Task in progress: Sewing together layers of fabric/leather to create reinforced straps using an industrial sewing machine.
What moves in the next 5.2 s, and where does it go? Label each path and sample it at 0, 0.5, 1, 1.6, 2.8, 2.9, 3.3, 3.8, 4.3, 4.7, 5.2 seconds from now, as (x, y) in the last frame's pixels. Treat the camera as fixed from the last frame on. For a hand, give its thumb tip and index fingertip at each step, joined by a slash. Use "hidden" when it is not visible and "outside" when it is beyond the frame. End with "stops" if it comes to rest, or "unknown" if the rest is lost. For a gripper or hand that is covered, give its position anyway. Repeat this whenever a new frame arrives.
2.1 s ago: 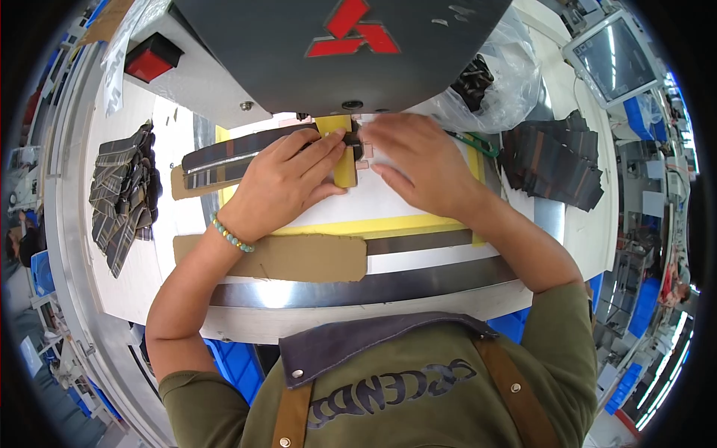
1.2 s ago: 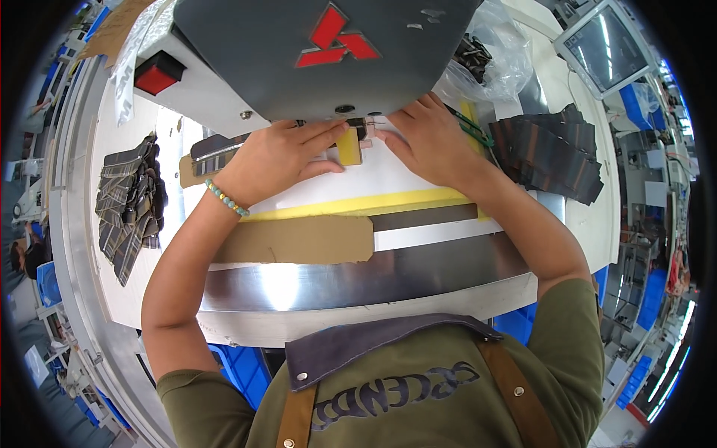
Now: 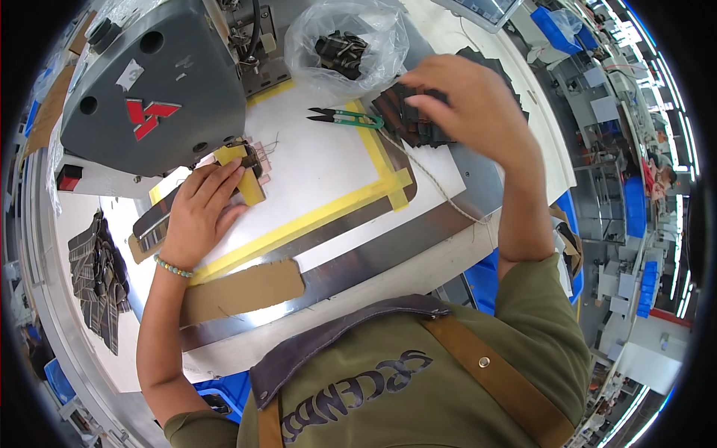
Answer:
dark fabric strip with white backing: (430, 114) (439, 99) (409, 101) (342, 124) (358, 131) (362, 125) (363, 121) (365, 124) (363, 108) (364, 104) (352, 117)
left hand: (237, 210)/(239, 168) (241, 214)/(240, 169) (249, 204)/(246, 173) (252, 201)/(250, 167) (243, 222)/(224, 179) (243, 224)/(224, 179) (241, 225)/(223, 179) (243, 218)/(226, 178) (267, 209)/(256, 169) stops
right hand: (413, 110)/(408, 89) (419, 92)/(422, 81) (403, 77)/(396, 73) (264, 130)/(263, 126) (292, 163)/(267, 164) (292, 164)/(267, 165) (293, 166)/(267, 166) (313, 175)/(311, 153) (281, 137)/(287, 124) (280, 134)/(281, 122) (298, 162)/(274, 163)

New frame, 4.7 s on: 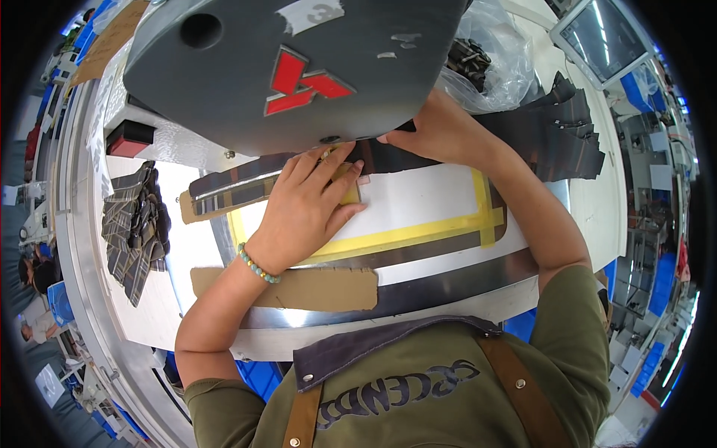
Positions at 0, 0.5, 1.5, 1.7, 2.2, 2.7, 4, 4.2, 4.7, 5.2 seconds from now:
plaid fabric strip with tan backing: (264, 176) (264, 171) (259, 173) (261, 172) (257, 169) (231, 164) (252, 178) (256, 177) (262, 176) (269, 170)
dark fabric strip with white backing: (479, 131) (466, 142) (467, 135) (471, 135) (474, 129) (475, 117) (473, 134) (467, 137) stops
left hand: (355, 210)/(354, 167) (350, 207)/(349, 163) (326, 189)/(335, 160) (321, 186)/(334, 159) (307, 179)/(328, 148) (293, 156)/(306, 139) (331, 151)/(323, 161) (344, 152)/(325, 164) (347, 173)/(335, 158) (352, 201)/(356, 164)
right hand: (385, 134)/(387, 122) (397, 169)/(374, 164) (391, 171)/(373, 167) (392, 171)/(370, 167) (387, 161)/(366, 157) (387, 138)/(370, 130) (397, 150)/(383, 114) (388, 180)/(364, 164) (394, 175)/(365, 169) (390, 174)/(367, 157)

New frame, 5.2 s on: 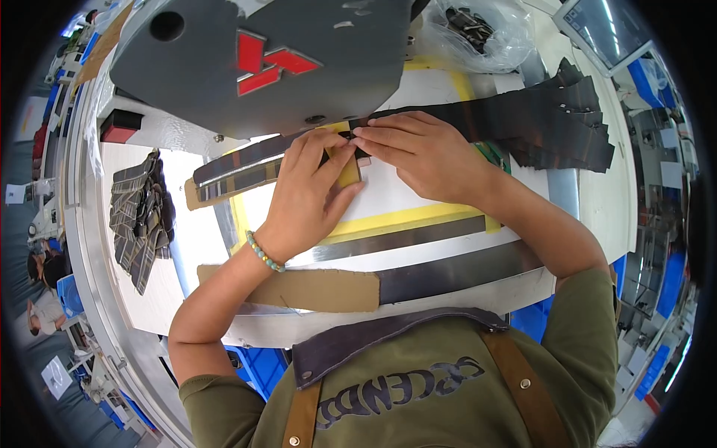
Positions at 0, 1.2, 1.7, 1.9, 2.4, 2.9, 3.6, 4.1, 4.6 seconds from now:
plaid fabric strip with tan backing: (267, 157) (257, 161) (259, 156) (255, 157) (227, 155) (229, 152) (242, 154) (238, 157) (228, 161)
dark fabric strip with white backing: (464, 121) (459, 119) (463, 119) (463, 118) (472, 98) (470, 95) (465, 104) stops
left hand: (351, 186)/(354, 148) (327, 188)/(327, 138) (328, 186)/(325, 137) (328, 187)/(324, 137) (316, 148)/(314, 121) (313, 141)/(304, 126) (316, 157)/(318, 123) (313, 162)/(317, 127) (305, 156)/(301, 131)
right hand: (390, 159)/(365, 142) (393, 161)/(365, 143) (392, 157)/(368, 140) (388, 157)/(364, 139) (385, 125)/(363, 110) (387, 120)/(374, 112) (382, 141)/(366, 121) stops

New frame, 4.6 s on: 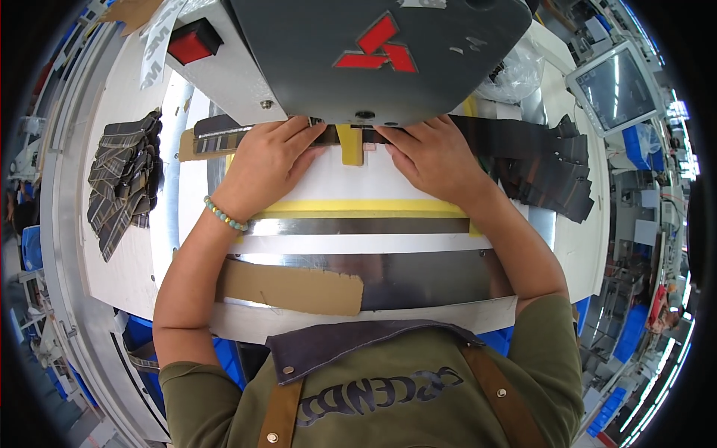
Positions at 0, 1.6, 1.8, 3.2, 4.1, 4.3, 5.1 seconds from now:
plaid fabric strip with tan backing: (240, 137) (243, 139) (243, 139) (251, 122) (242, 136) stops
dark fabric strip with white backing: (473, 136) (468, 143) (468, 143) (489, 145) (476, 144) stops
left hand: (317, 152)/(319, 127) (322, 155)/(323, 131) (321, 157)/(324, 133) (338, 151)/(336, 125) (330, 161)/(328, 135) stops
right hand: (392, 152)/(383, 129) (398, 159)/(384, 136) (398, 160)/(383, 137) (410, 144)/(396, 116) (400, 159)/(387, 133) stops

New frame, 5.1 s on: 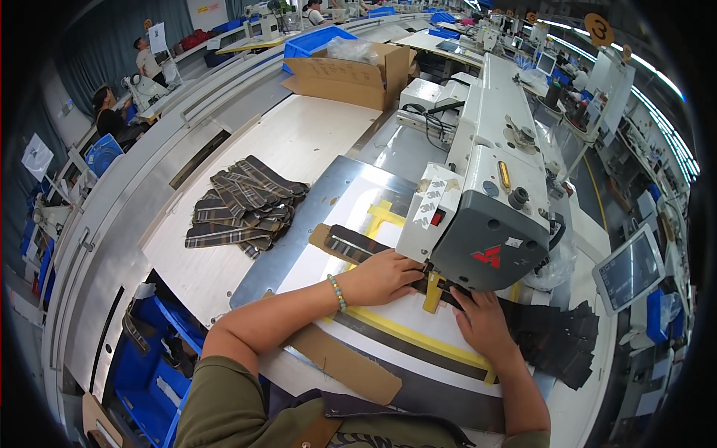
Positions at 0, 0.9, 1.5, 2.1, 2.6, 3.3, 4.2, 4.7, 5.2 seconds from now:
plaid fabric strip with tan backing: (363, 251) (361, 262) (351, 305) (349, 314) (344, 306) (352, 304) (393, 328) (331, 300) (360, 303)
dark fabric strip with white backing: (511, 316) (508, 325) (442, 400) (435, 404) (431, 393) (427, 393) (350, 293) (253, 172) (294, 267)
green thread snips: hidden hidden (503, 339) (468, 321) (438, 326) hidden (507, 337) stops
left hand: (413, 295)/(419, 278) (407, 302)/(410, 288) (394, 346)/(417, 335) (411, 355)/(425, 345) (414, 344)/(419, 336) (417, 344)/(425, 336) (321, 275)/(346, 251) (277, 180)/(284, 199) (374, 318)/(375, 292)
right hand: (455, 314)/(455, 292) (450, 319)/(447, 300) (411, 372)/(424, 369) (466, 331)/(464, 322) (437, 332)/(431, 331) (450, 329)/(462, 329) (446, 370)/(436, 368) (395, 340)/(397, 345) (396, 339)/(394, 347)

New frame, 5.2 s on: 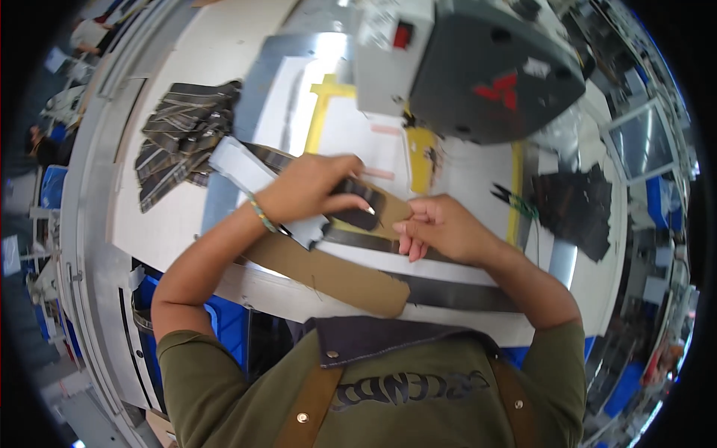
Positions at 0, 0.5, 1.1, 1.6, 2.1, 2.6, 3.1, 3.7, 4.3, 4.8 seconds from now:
plaid fabric strip with tan backing: (342, 195) (365, 163) (371, 163) (381, 164) (361, 154) (370, 156) (366, 156) (356, 144) stops
dark fabric strip with white backing: (252, 179) (296, 162) (296, 160) (293, 156) (283, 168) (314, 168) (298, 166) (308, 158) stops
left hand: (363, 208)/(356, 176) (384, 155)/(381, 147) (384, 149)/(380, 141) (379, 172)/(386, 144) (358, 150)/(346, 142) (374, 140)/(371, 132) (368, 143)/(362, 132) (374, 189)/(389, 156) stops
right hand: (396, 228)/(396, 237) (442, 200)/(452, 156) (456, 198)/(451, 174) (440, 210)/(431, 184) (440, 211)/(431, 185) (441, 210)/(433, 186) (444, 208)/(434, 185) (442, 209)/(435, 185) (444, 209)/(438, 185) (445, 205)/(441, 179)

